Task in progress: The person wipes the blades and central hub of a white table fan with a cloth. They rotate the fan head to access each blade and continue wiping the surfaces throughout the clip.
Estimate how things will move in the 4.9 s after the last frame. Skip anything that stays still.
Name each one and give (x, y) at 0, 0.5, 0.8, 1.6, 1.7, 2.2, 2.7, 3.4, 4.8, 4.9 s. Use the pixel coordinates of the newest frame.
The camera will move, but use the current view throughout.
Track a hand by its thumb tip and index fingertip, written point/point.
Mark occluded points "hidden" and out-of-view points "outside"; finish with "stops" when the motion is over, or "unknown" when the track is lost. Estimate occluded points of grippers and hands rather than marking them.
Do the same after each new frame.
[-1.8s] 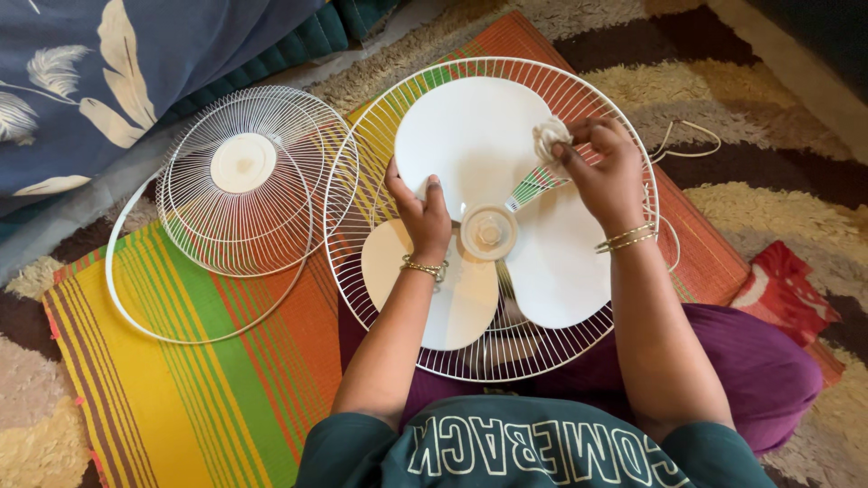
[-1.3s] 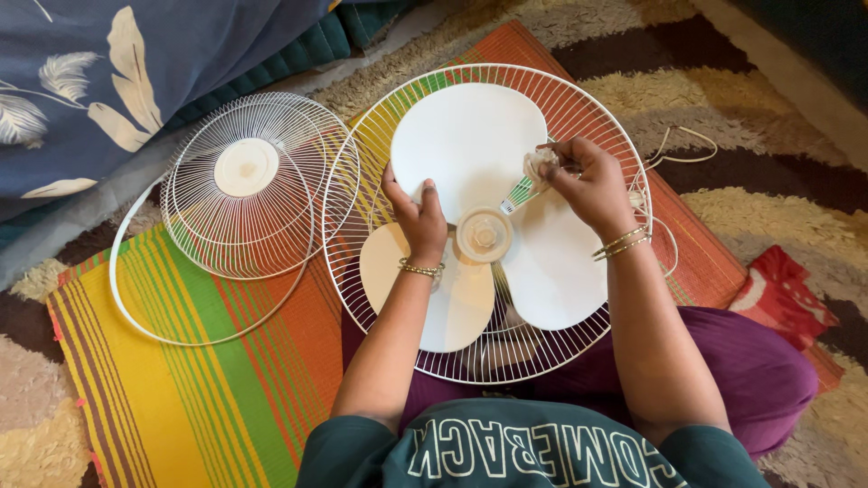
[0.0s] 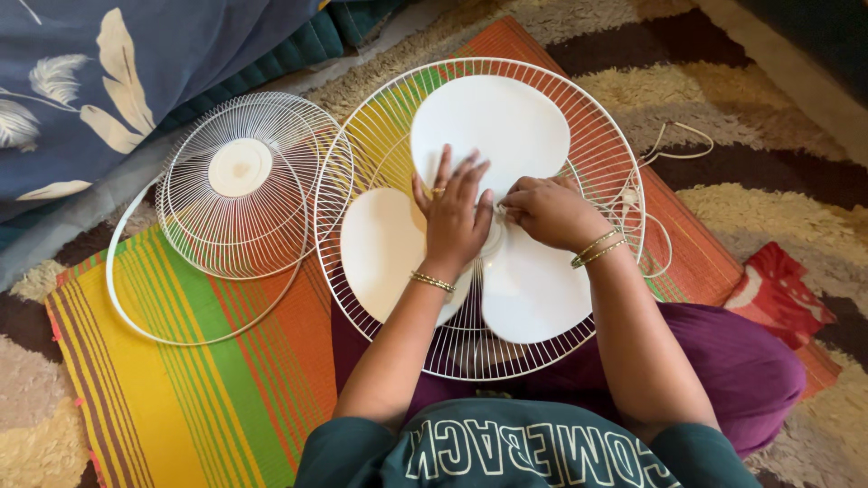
small off-white wiping cloth: (505, 211) (516, 213) (534, 204) (565, 168) (570, 161) (588, 141) (587, 122) (576, 121) (458, 217) (456, 207)
left hand: (488, 193)/(486, 166) (488, 198)/(492, 187) (485, 206)/(482, 185) (467, 224)/(451, 196) (467, 229)/(448, 199) (465, 246)/(436, 216) (460, 231)/(438, 227) (490, 143)/(478, 148) (418, 193)/(388, 176) (417, 196)/(383, 177)
right hand: (512, 217)/(508, 210) (519, 222)/(526, 220) (535, 212)/(539, 209) (563, 177)/(566, 183) (569, 170)/(568, 176) (583, 144)/(581, 157) (587, 138)/(584, 148) (577, 141)/(575, 148) (476, 227)/(467, 218) (475, 218)/(468, 209)

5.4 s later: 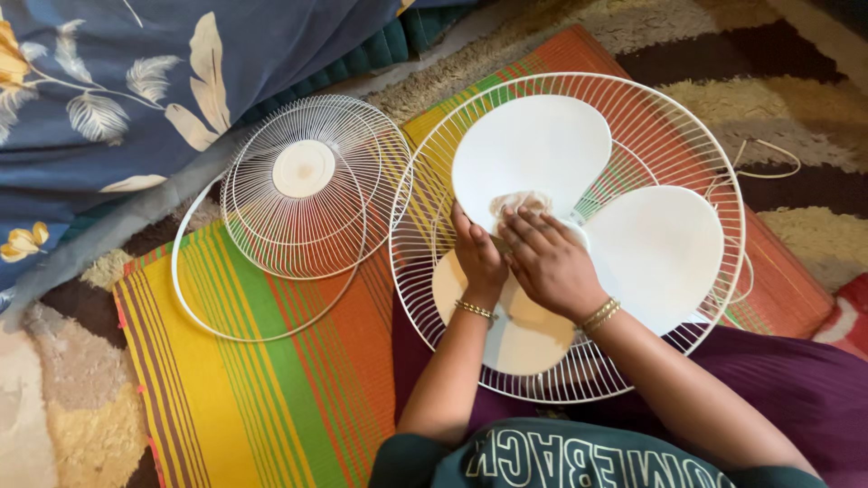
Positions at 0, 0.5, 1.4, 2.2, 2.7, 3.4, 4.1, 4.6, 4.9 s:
white table fan: (553, 244) (552, 244) (560, 252) (560, 248) (559, 254) (561, 255) (570, 256) (580, 253) (576, 250)
small off-white wiping cloth: (519, 210) (504, 195) (580, 137) (490, 166) (492, 162) (499, 161) (580, 133) (558, 134) (485, 178)
left hand: (475, 229)/(461, 193) (456, 234)/(471, 187) (489, 219)/(472, 190) (485, 224)/(474, 192) (483, 226)/(472, 198) (487, 227)/(475, 197) (497, 229)/(459, 199) (495, 239)/(457, 200) (493, 243)/(460, 210)
right hand: (514, 258)/(508, 225) (495, 243)/(500, 193) (527, 175)/(566, 132) (485, 229)/(481, 174) (484, 227)/(492, 168) (491, 208)/(493, 162) (522, 165)/(560, 123) (507, 183)/(538, 131) (486, 234)/(476, 183)

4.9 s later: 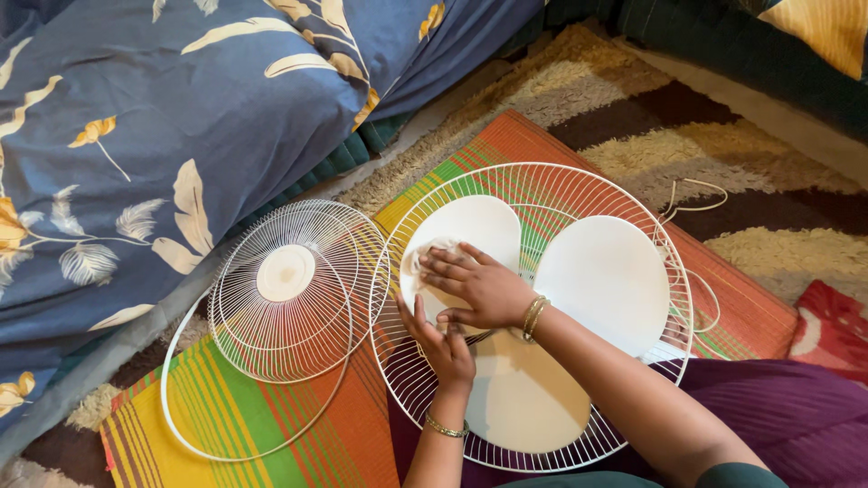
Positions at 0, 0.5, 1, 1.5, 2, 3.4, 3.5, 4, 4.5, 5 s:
white table fan: (526, 314) (527, 316) (528, 317) (526, 316) (508, 307) (509, 304) (508, 302) (510, 303) (512, 304) (517, 307)
small off-white wiping cloth: (431, 260) (437, 258) (465, 227) (440, 249) (517, 242) (581, 199) (571, 201) (584, 202) (535, 210) (503, 207)
left hand: (448, 320)/(413, 294) (449, 322)/(416, 292) (450, 326)/(417, 295) (450, 326)/(417, 297) (444, 320)/(412, 292) (494, 275)/(482, 264) (492, 275)/(480, 264) (492, 274)/(481, 268) (496, 276)/(488, 273) (512, 276)/(507, 259)
right hand: (441, 313)/(425, 266) (443, 309)/(431, 268) (443, 283)/(456, 227) (450, 292)/(444, 256) (546, 252)/(531, 237) (529, 232)/(558, 190) (524, 240)/(551, 194) (529, 231)/(568, 187) (511, 252)/(527, 205) (483, 269)/(487, 249)

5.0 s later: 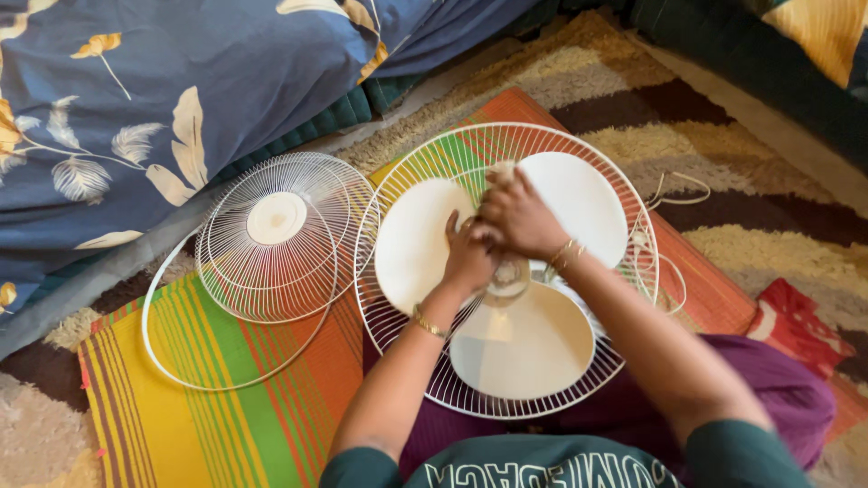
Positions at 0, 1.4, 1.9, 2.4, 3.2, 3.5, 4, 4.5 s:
white table fan: (505, 274) (495, 274) (495, 272) (491, 278) (488, 274) (493, 271) (497, 255) (510, 222)
small off-white wiping cloth: (503, 175) (536, 164) (550, 159) (553, 159) (559, 201) (570, 186) (626, 217) (627, 184)
left hand: (503, 244)/(500, 228) (497, 243)/(485, 249) (491, 241)/(485, 247) (479, 249)/(473, 257) (464, 262)/(421, 249) (518, 282)/(502, 245) (519, 258)/(496, 231) (528, 227)/(521, 205)
right hand: (477, 233)/(483, 215) (537, 160)/(546, 166) (548, 157)/(559, 166) (550, 159)/(562, 169) (564, 191)/(565, 193) (582, 185)/(587, 186) (640, 211)/(648, 217) (631, 182)/(636, 188)

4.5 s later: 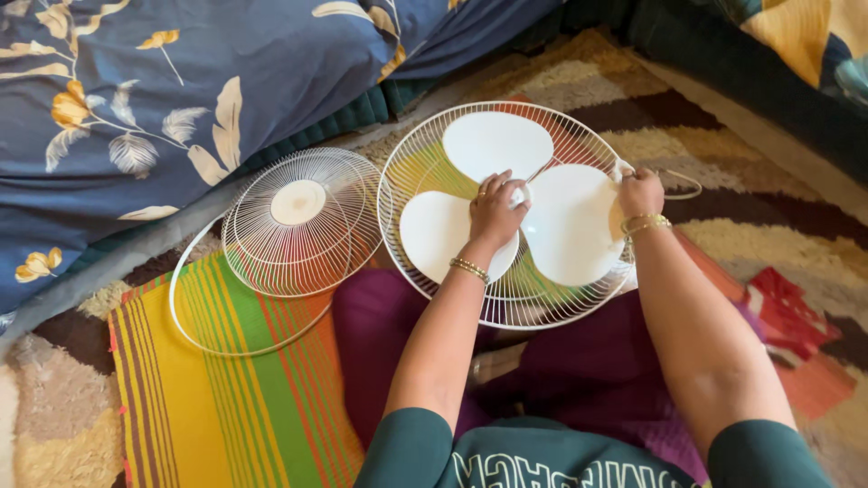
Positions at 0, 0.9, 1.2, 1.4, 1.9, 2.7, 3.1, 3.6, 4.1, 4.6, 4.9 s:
white table fan: (513, 203) (487, 221) (490, 220) (490, 217) (489, 219) (491, 219) (488, 220) (490, 227) (483, 219) stops
small off-white wiping cloth: (620, 172) (515, 183) (581, 171) (564, 176) (585, 173) (529, 203) (505, 166) (533, 166) (547, 162) (532, 168) (536, 163)
left hand: (528, 203)/(523, 184) (497, 218)/(490, 196) (503, 216)/(488, 193) (497, 223)/(490, 194) (492, 221)/(486, 197) (492, 231)/(490, 200) (500, 238)/(494, 206) (505, 246)/(509, 222) (495, 227)/(492, 194) (503, 201)/(493, 192) (501, 201)/(489, 194)
right hand: (623, 169)/(628, 176) (505, 220)/(508, 185) (541, 195)/(571, 170) (533, 205)/(548, 173) (550, 195)/(574, 170) (513, 237)/(518, 205) (488, 205)/(482, 195) (526, 162)/(538, 176) (544, 162)/(548, 159) (513, 195)/(495, 174) (511, 190)/(499, 175)

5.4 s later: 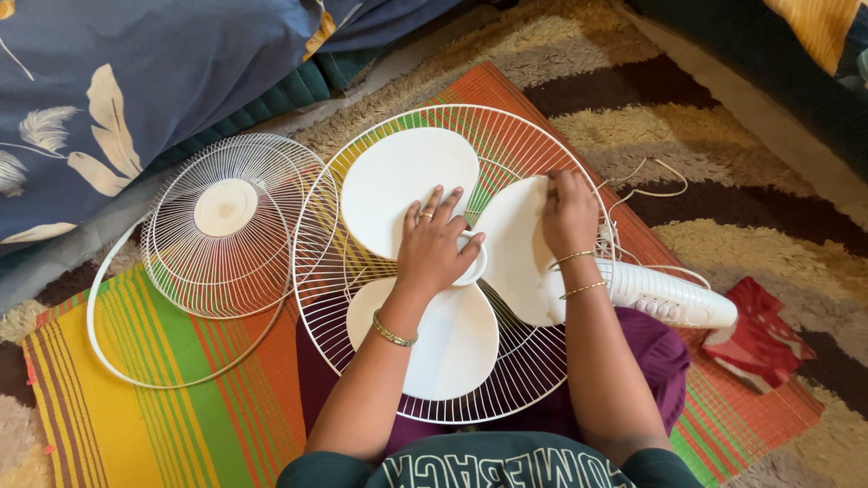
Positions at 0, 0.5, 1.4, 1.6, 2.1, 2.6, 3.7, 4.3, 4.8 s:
white table fan: (460, 259) (452, 269) (450, 266) (446, 273) (446, 277) (444, 280) (445, 278) (446, 275) (448, 271)
small off-white wiping cloth: (553, 182) (558, 178) (558, 194) (554, 191) (558, 188) (557, 188) (581, 180) (464, 219) (470, 222)
left hand: (479, 237)/(461, 233) (466, 245)/(452, 244) (505, 192)/(496, 188) (493, 193)/(482, 199) (477, 185)/(461, 204) (465, 185)/(453, 205) (454, 186)/(446, 203) (451, 181)/(445, 195) (451, 177)/(443, 195)
right hand: (553, 185)/(549, 177) (558, 181)/(557, 182) (543, 192)/(559, 186) (543, 191)/(553, 191) (545, 185)/(554, 189) (544, 185)/(555, 196) (601, 184)/(594, 174) (458, 268)/(456, 217) (458, 278)/(472, 217)

